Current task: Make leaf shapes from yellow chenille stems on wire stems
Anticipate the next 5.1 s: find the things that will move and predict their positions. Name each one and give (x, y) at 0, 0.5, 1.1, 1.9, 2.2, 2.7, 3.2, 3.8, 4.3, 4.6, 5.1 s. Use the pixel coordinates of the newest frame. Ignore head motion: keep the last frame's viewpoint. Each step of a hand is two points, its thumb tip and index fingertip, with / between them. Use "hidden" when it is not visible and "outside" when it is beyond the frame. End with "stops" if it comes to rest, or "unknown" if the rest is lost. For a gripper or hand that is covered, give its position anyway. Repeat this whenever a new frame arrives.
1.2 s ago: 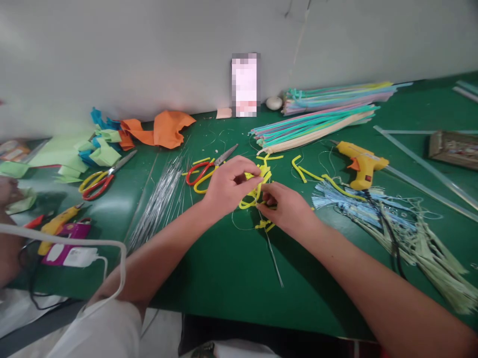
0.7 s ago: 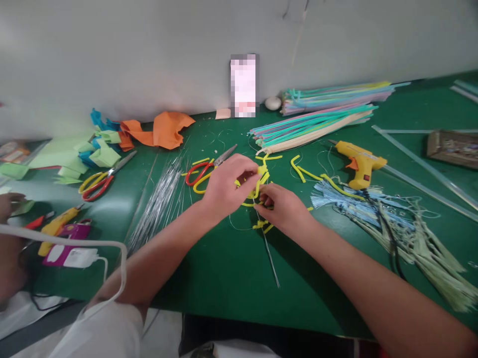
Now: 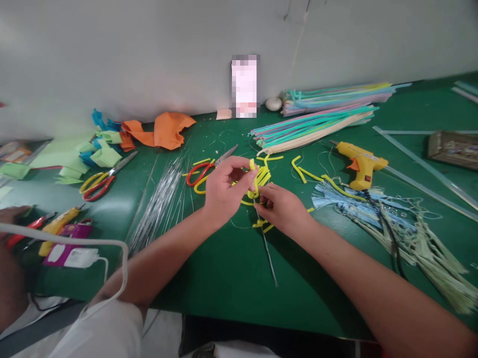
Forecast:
left hand: (256, 172)/(253, 171) (261, 181)/(259, 176) (257, 175)/(263, 169) (262, 175)/(268, 171) (258, 173)/(273, 168) (264, 177)/(276, 174) (265, 179)/(265, 183) (254, 171)/(258, 174) (258, 174)/(261, 177) (258, 174)/(261, 177) (259, 176)/(252, 174)
right hand: (260, 205)/(256, 203) (262, 207)/(264, 207) (262, 206)/(264, 207) (257, 206)/(264, 210) (255, 197)/(259, 207) (254, 197)/(261, 210) (252, 204)/(261, 209) (256, 206)/(255, 206) (254, 201)/(258, 205) (256, 200)/(259, 205) (254, 193)/(254, 199)

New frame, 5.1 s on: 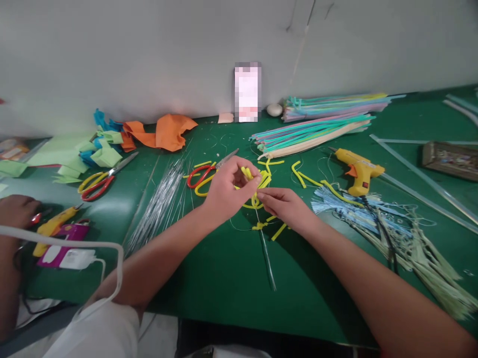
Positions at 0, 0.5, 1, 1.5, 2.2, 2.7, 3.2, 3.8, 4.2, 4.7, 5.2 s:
yellow chenille leaf on wire stem: (258, 185) (258, 183) (261, 183) (259, 185) (263, 175) (262, 169) (260, 165) (272, 175) (282, 167) (305, 160) (315, 164)
left hand: (261, 180)/(254, 177) (264, 187)/(263, 184) (259, 194)/(260, 192) (252, 191)/(247, 193) (246, 177)/(240, 180) (245, 175)/(236, 178) (245, 176)/(237, 180) (256, 183)/(245, 185) (226, 166)/(215, 161) (279, 198)/(283, 192) (277, 192)/(274, 190)
right hand: (255, 197)/(254, 203) (255, 203)/(252, 205) (258, 199)/(260, 203) (262, 194)/(261, 200) (274, 187)/(270, 192) (281, 183)/(273, 187) (272, 184)/(281, 167) (271, 192)/(274, 191) (273, 184)/(278, 185) (282, 186)/(287, 185) (280, 196)/(288, 196)

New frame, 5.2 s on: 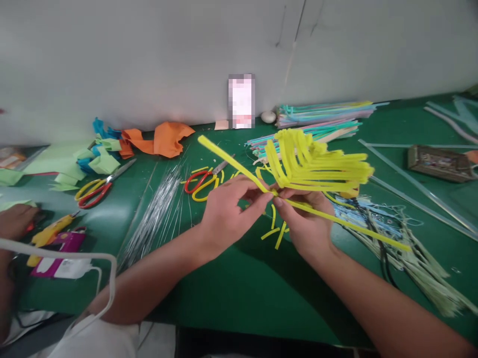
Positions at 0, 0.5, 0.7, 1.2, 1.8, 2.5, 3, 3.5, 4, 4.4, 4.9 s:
yellow chenille leaf on wire stem: (305, 169) (293, 164) (293, 165) (288, 168) (280, 174) (281, 178) (272, 184) stops
left hand: (270, 196)/(268, 194) (267, 192)/(263, 194) (266, 191)/(262, 195) (257, 186)/(249, 174) (264, 199)/(259, 203) (261, 198)/(259, 206) (258, 187)/(249, 193) (254, 172)/(253, 188) (255, 184)/(252, 186) (254, 182)/(249, 184) (251, 177)/(247, 186)
right hand: (273, 200)/(281, 200) (274, 193)/(285, 192) (273, 193)/(286, 192) (271, 193)/(280, 191) (261, 201)/(264, 197) (266, 197)/(261, 193) (261, 204)/(257, 194) (263, 205)/(258, 193) (264, 204)/(259, 194) (262, 205)/(258, 194) (259, 206)/(256, 196)

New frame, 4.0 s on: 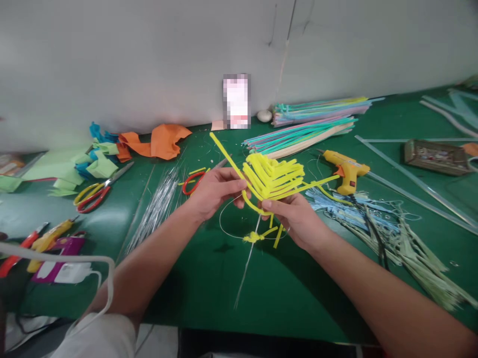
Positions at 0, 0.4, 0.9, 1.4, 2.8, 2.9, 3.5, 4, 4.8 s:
yellow chenille leaf on wire stem: (269, 180) (270, 181) (270, 182) (269, 183) (222, 167) (226, 169) (262, 179) (254, 184) (264, 172)
left hand: (250, 183)/(247, 186) (249, 181)/(245, 184) (246, 177)/(242, 186) (246, 180)/(244, 187) (221, 160)/(210, 166) (229, 167)/(217, 172) (271, 212)/(279, 219) (257, 197)/(260, 200) (239, 180)/(240, 179)
right hand: (259, 203)/(255, 194) (258, 204)/(254, 194) (254, 205)/(252, 196) (253, 207)/(251, 195) (271, 188)/(271, 201) (265, 195)/(270, 204) (269, 200)/(269, 222) (262, 194)/(269, 200) (280, 186)/(283, 191)

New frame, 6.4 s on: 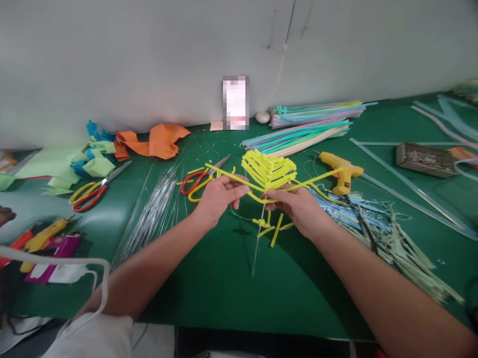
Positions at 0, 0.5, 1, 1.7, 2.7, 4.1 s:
yellow chenille leaf on wire stem: (268, 175) (268, 179) (267, 182) (263, 186) (264, 185) (267, 183)
left hand: (250, 187)/(247, 184) (258, 201)/(253, 204) (239, 177)/(240, 185) (243, 184)/(232, 176) (242, 178)/(235, 176) (240, 173)/(236, 171)
right hand: (265, 191)/(264, 196) (259, 197)/(258, 196) (257, 199)/(257, 203) (253, 205)/(253, 207) (251, 206)/(252, 206) (253, 202)/(255, 205)

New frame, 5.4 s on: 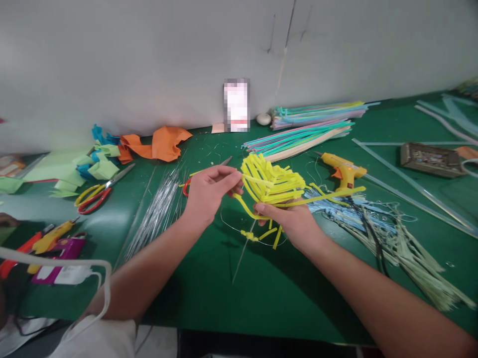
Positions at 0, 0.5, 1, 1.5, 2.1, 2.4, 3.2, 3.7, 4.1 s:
yellow chenille leaf on wire stem: (270, 185) (271, 185) (270, 186) (270, 186) (270, 187) (270, 186) (250, 181) stops
left hand: (242, 173)/(240, 177) (247, 175)/(239, 184) (243, 177)/(240, 181) (243, 178)/(238, 178) (243, 172)/(237, 171) (240, 172)/(234, 172) (235, 181)/(231, 178) (241, 186)/(237, 183) (239, 184)/(235, 181)
right hand: (252, 206)/(256, 209) (251, 209)/(256, 212) (250, 209)/(255, 212) (249, 210)/(251, 212) (248, 211)/(249, 212) (248, 211)/(251, 212) (269, 190)/(268, 193) (273, 187)/(282, 185) (269, 189)/(273, 191)

